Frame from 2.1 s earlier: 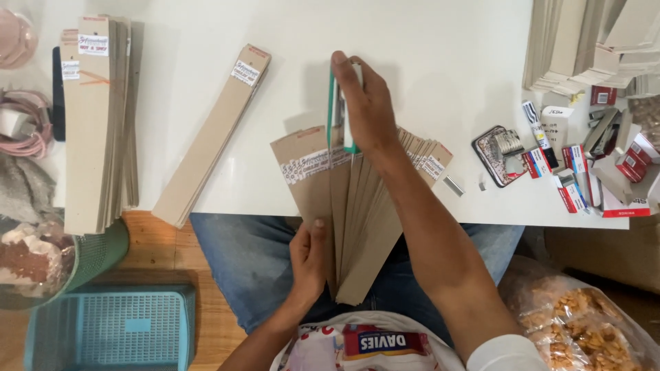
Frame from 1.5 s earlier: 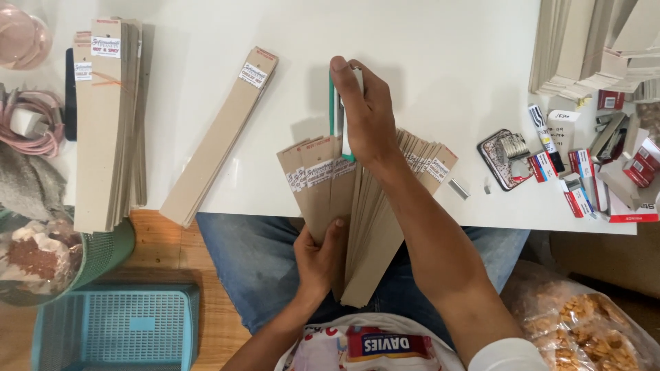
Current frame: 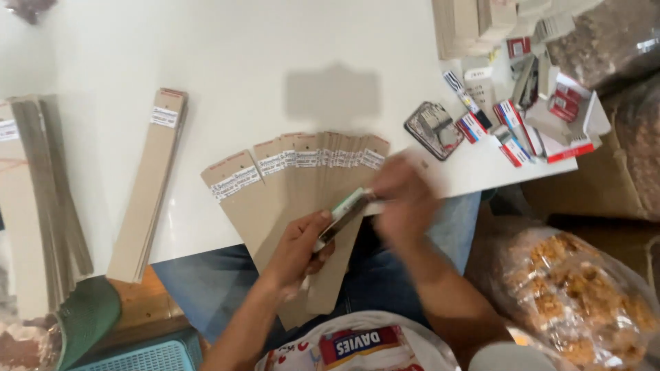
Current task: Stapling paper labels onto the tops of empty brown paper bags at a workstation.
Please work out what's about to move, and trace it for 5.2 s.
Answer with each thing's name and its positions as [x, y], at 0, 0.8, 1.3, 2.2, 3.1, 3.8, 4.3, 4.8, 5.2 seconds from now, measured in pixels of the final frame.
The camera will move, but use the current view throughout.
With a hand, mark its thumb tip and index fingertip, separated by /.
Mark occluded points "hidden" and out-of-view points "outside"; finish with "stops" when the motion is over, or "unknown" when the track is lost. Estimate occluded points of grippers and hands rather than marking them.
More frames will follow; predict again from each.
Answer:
green and white stapler: [341, 216] [406, 252] [416, 237] [352, 215] [358, 217] [362, 217] [366, 226] [368, 235] [359, 237]
left hand: [328, 212]/[335, 230] [405, 177]/[414, 175] [390, 164]/[396, 155] [337, 216]/[342, 198] [349, 225]/[355, 219] [357, 228]/[361, 223] [357, 235]/[365, 232] [364, 245]/[367, 243] [350, 251]/[347, 246]
right hand: [378, 176]/[375, 184] [424, 274]/[407, 247] [429, 258]/[417, 229] [382, 225]/[364, 209] [379, 226]/[363, 213] [388, 229]/[372, 216] [386, 236]/[380, 225] [392, 245]/[388, 235] [386, 245]/[381, 236]

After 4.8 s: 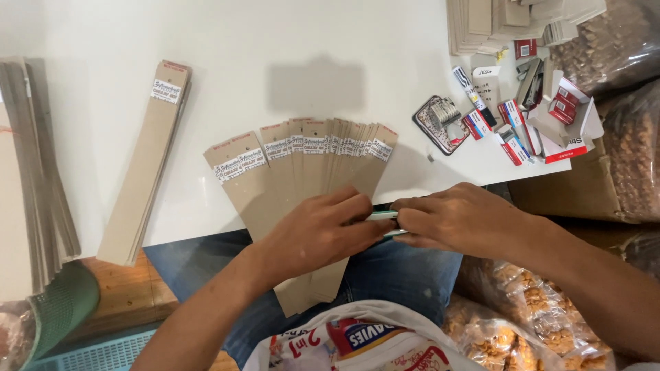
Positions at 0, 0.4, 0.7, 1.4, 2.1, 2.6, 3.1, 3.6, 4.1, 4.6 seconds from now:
green and white stapler: [384, 223] [374, 225] [374, 221] [358, 213] [358, 219] [350, 179] [301, 186] [310, 186] [306, 179] [254, 97]
fanned stack of labelled brown paper bags: [299, 191] [299, 191] [299, 191] [299, 191] [299, 191] [299, 191] [302, 213] [306, 214] [301, 218] [300, 216]
left hand: [382, 232]/[386, 230] [367, 237]/[365, 233] [355, 231]/[353, 225] [345, 233]/[344, 194] [329, 262]/[312, 227] [274, 212]/[220, 188] [276, 223]/[233, 204] [274, 238]/[241, 225] [268, 223]/[263, 209] [268, 230]/[258, 214]
right hand: [403, 235]/[401, 224] [398, 234]/[395, 224] [395, 235]/[381, 203] [394, 221]/[380, 193] [366, 185]/[336, 179] [349, 139]/[329, 152] [286, 165]/[284, 171] [298, 161]/[292, 171] [294, 150]/[288, 161] [243, 61]/[246, 75]

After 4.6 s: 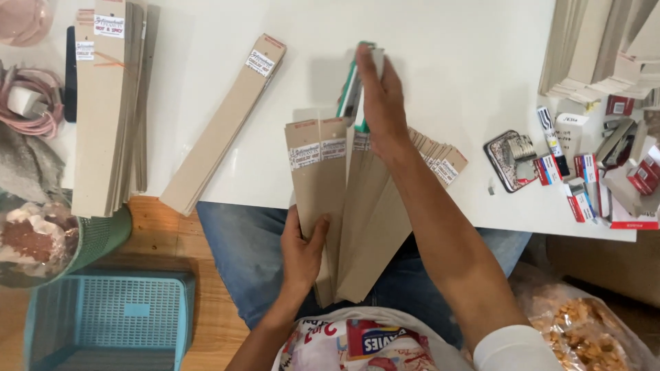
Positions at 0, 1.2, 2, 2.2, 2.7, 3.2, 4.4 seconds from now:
green and white stapler: [357, 88] [354, 87] [334, 102] [336, 105] [336, 99] [333, 99] [310, 108]
left hand: [323, 217]/[316, 199] [321, 213]/[323, 210] [322, 216]/[319, 205] [324, 217]/[324, 208] [319, 214]/[316, 205] [309, 217]/[314, 237] [328, 214]/[323, 227]
right hand: [363, 52]/[353, 65] [363, 45]/[357, 72] [338, 57]/[348, 94] [336, 58]/[351, 95] [338, 56]/[338, 87] [332, 56]/[343, 94] [305, 57]/[324, 98]

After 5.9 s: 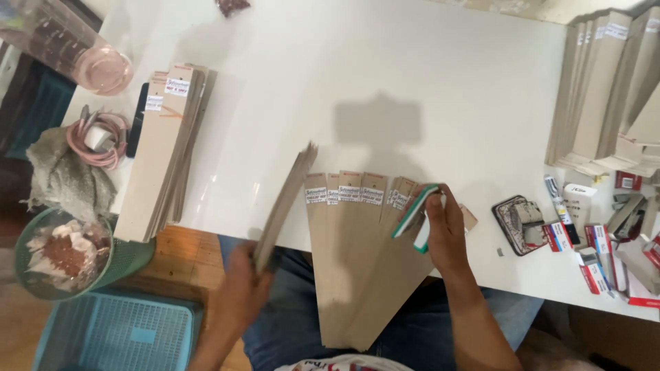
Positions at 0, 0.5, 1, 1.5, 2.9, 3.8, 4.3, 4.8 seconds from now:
green and white stapler: [417, 217] [366, 177] [369, 209] [411, 155] [373, 171] [365, 173] stops
thin bundle of labelled brown paper bags: [285, 209] [321, 233] [349, 266] [357, 250] [342, 239] stops
left hand: [267, 272]/[257, 250] [318, 301]/[312, 274] [349, 274]/[347, 265] [344, 260]/[353, 264] [338, 258]/[337, 247] [338, 258]/[326, 242] [333, 259]/[329, 246] [327, 260]/[333, 247]
right hand: [431, 195]/[413, 196] [369, 136]/[331, 139] [360, 179]/[335, 185] [435, 126]/[416, 137] [387, 139]/[377, 161] [376, 139]/[375, 168] [376, 140]/[369, 164] [376, 136]/[375, 166]

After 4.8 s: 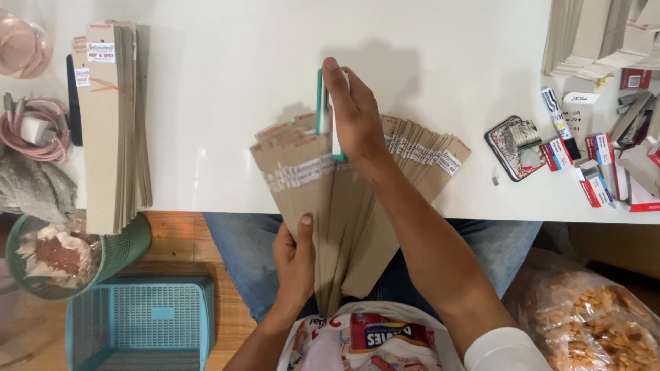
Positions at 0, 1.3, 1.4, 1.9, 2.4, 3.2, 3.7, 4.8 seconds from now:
green and white stapler: [329, 113] [320, 110] [318, 112] [318, 112] [316, 112] [309, 112] stops
right hand: [330, 64]/[338, 105] [322, 64]/[322, 96] [319, 63]/[329, 99] [318, 62]/[327, 100] [315, 65]/[317, 98] [307, 64]/[320, 100] [315, 61]/[323, 98] [309, 58]/[322, 97]

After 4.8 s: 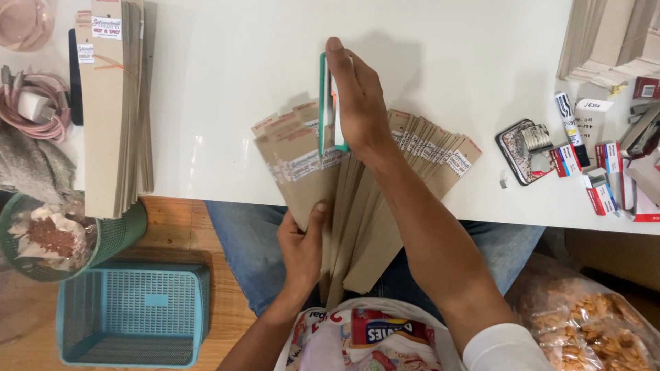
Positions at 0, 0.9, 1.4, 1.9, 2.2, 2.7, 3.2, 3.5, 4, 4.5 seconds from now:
green and white stapler: [330, 104] [325, 101] [333, 95] [324, 100] [332, 94] [328, 98] [332, 98] [321, 99] [317, 101] [330, 94]
left hand: [318, 206]/[319, 201] [314, 202]/[317, 195] [313, 201]/[323, 206] [319, 198]/[318, 184] [321, 199]/[317, 185] [325, 199]/[317, 186] [315, 200]/[319, 190] [324, 199]/[319, 192] [318, 198]/[316, 189] [319, 196]/[318, 179]
right hand: [334, 46]/[341, 89] [327, 51]/[325, 84] [336, 43]/[334, 79] [323, 47]/[329, 86] [339, 40]/[342, 80] [330, 46]/[335, 86] [337, 48]/[330, 78] [322, 44]/[329, 84] [316, 49]/[318, 84] [336, 39]/[333, 75]

